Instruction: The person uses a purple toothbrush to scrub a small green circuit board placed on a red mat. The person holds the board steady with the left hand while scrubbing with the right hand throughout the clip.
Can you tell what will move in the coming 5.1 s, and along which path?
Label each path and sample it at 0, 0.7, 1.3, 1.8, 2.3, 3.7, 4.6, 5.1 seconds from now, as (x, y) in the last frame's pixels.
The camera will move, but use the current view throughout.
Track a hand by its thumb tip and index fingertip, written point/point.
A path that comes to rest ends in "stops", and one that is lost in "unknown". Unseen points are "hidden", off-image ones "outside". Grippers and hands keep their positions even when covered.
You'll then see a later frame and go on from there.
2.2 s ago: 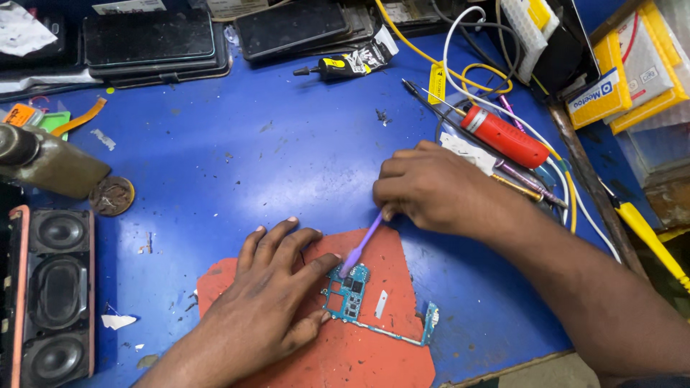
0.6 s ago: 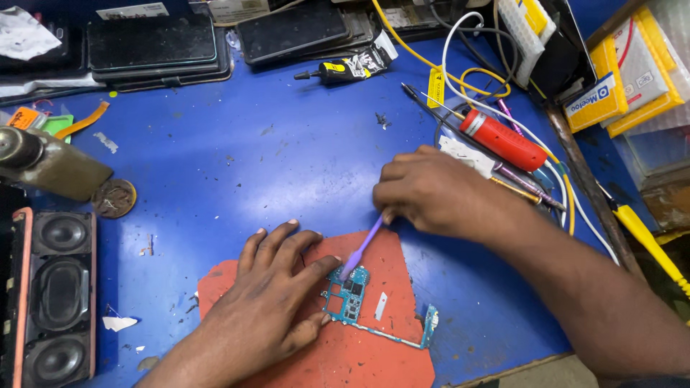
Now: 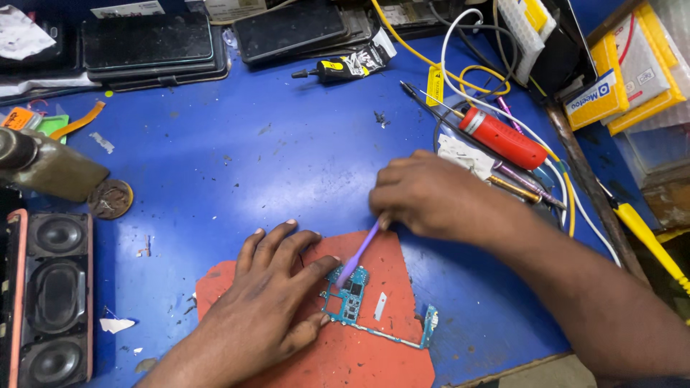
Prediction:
purple toothbrush: (360, 251) (363, 250) (355, 264) (358, 253) (353, 268) (368, 244) (355, 280) (369, 252)
right hand: (379, 231)/(380, 225) (381, 228)/(383, 220) (382, 239)/(383, 233) (382, 229)/(381, 225) (385, 239)/(389, 229) (382, 225)/(389, 217) (386, 245)/(386, 236) (388, 228)/(390, 222)

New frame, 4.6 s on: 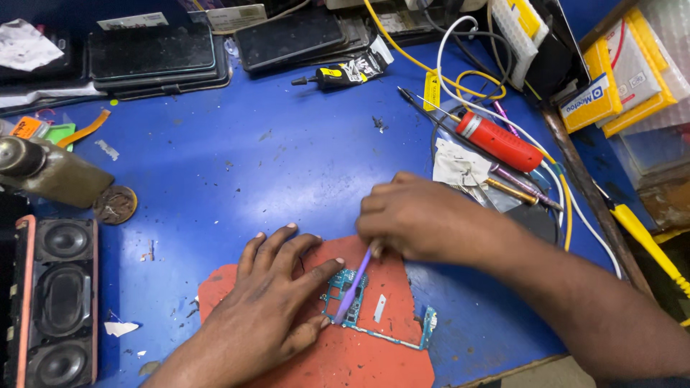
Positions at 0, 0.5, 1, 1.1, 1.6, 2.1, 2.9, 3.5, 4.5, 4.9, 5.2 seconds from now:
purple toothbrush: (355, 283) (368, 256) (370, 261) (368, 261) (354, 292) (359, 265) (364, 263) (364, 270) (357, 278) (358, 266) (359, 265)
left hand: (317, 325)/(337, 262) (321, 329)/(336, 265) (320, 327)/(319, 262) (321, 328)/(323, 262) (319, 332)/(329, 267) stops
right hand: (384, 249)/(385, 240) (387, 232)/(388, 226) (400, 229)/(405, 210) (392, 232)/(399, 215) (375, 254)/(382, 236) (370, 244)/(376, 225) (374, 241)/(384, 227) (377, 250)/(378, 241) (376, 258)/(374, 249) (369, 247)/(373, 235) (371, 245)/(375, 234)

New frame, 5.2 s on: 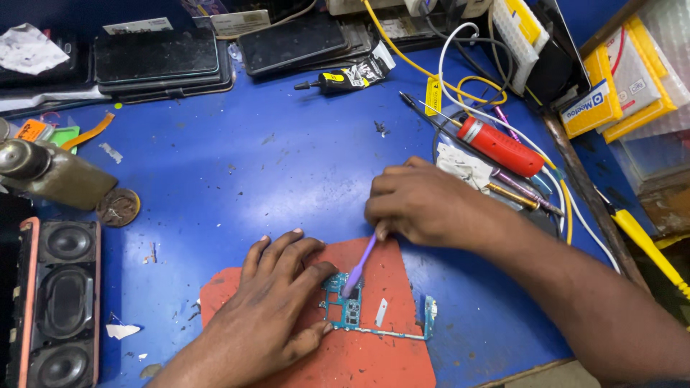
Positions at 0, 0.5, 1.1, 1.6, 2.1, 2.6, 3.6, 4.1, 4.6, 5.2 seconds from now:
purple toothbrush: (361, 264) (349, 298) (359, 270) (353, 292) (357, 268) (349, 299) (352, 299) (361, 268) (352, 294) (361, 265)
right hand: (373, 244)/(376, 234) (373, 259)/(373, 248) (387, 245)/(379, 238) (380, 260)/(374, 250) (373, 246)/(369, 237) (374, 264)/(371, 251) (375, 263)/(377, 249) (379, 249)/(378, 240) (375, 258)/(372, 248) (376, 243)/(376, 232)

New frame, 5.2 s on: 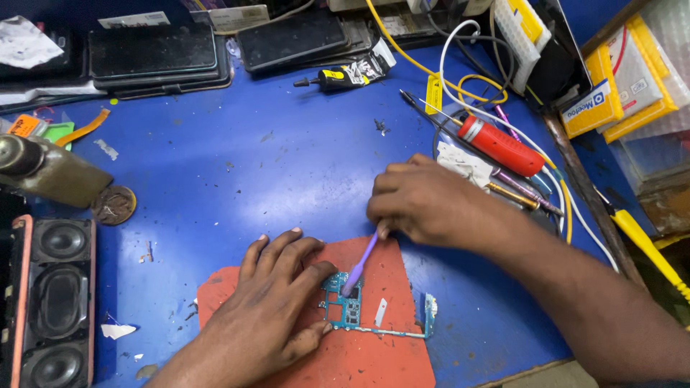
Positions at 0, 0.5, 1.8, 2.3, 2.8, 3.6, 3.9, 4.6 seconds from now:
purple toothbrush: (361, 263) (349, 297) (352, 289) (367, 259) (355, 305) (361, 259) (362, 257) (358, 263)
right hand: (377, 241)/(376, 230) (373, 262)/(374, 248) (376, 251)/(371, 241) (380, 238)/(382, 228) (381, 264)/(379, 255) (376, 240)/(377, 229) stops

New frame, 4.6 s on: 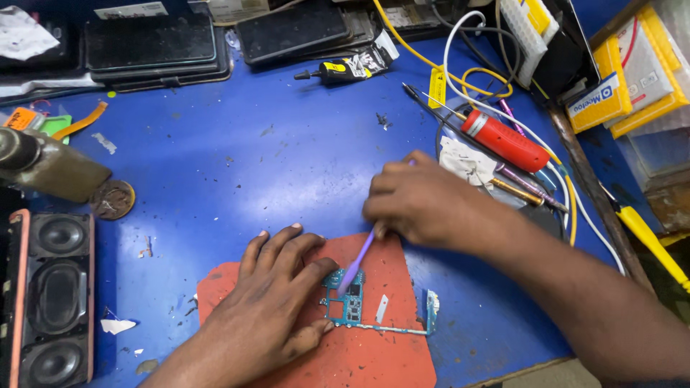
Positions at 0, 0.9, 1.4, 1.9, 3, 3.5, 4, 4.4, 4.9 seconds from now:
purple toothbrush: (358, 260) (363, 256) (351, 284) (361, 263) (364, 254) (352, 291) (363, 261) (366, 255) (354, 289)
right hand: (378, 236)/(375, 227) (376, 238)/(376, 226) (379, 249)/(377, 240) (383, 243)/(377, 234) (378, 235)/(377, 224) (377, 255)/(378, 243) (383, 241)/(382, 234) (378, 236)/(381, 226) (381, 249)/(377, 240)

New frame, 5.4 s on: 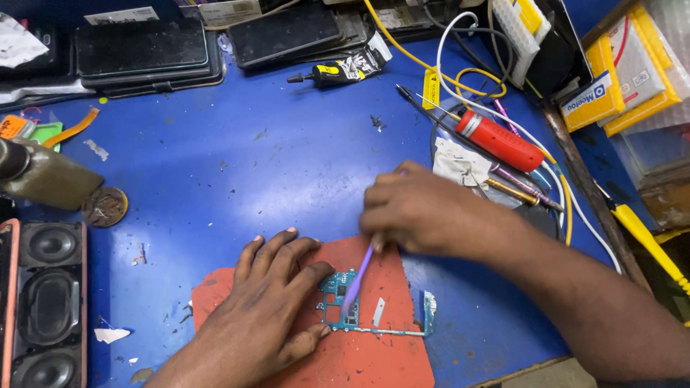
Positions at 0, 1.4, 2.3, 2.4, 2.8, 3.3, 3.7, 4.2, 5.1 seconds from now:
purple toothbrush: (358, 278) (357, 283) (355, 288) (352, 303) (358, 289) (358, 269) (349, 288) (358, 269) (349, 301)

